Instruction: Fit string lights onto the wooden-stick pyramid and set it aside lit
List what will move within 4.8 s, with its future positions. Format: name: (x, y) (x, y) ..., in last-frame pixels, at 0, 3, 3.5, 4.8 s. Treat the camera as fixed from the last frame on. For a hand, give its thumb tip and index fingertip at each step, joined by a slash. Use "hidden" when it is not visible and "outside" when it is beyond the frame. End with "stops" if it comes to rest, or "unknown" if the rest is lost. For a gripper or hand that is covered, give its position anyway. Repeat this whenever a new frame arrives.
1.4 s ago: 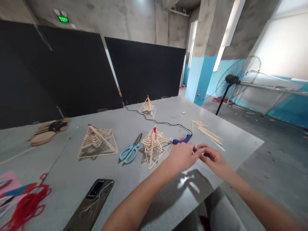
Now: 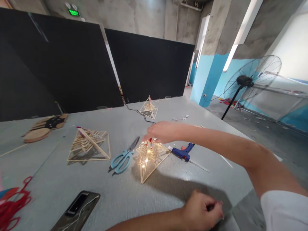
wooden-stick pyramid with string lights and red tip: (150, 156) (168, 107) stops
left hand: (220, 207)/(223, 221) (214, 182)/(218, 191) (212, 177)/(213, 188) (220, 188)/(222, 195)
right hand: (156, 140)/(143, 142) (179, 119)/(183, 122) (206, 178)/(203, 178) (189, 134)/(191, 135)

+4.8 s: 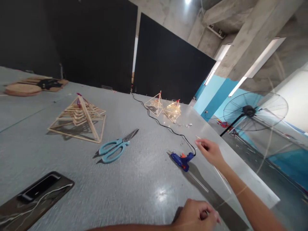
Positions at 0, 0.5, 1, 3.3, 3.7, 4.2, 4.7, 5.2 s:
right hand: (195, 143)/(194, 145) (166, 118)/(168, 116) (188, 130)/(191, 137) (193, 145)/(191, 145) (196, 144)/(190, 144) (190, 145)/(185, 145) (191, 144)/(188, 144) (194, 144)/(190, 144)

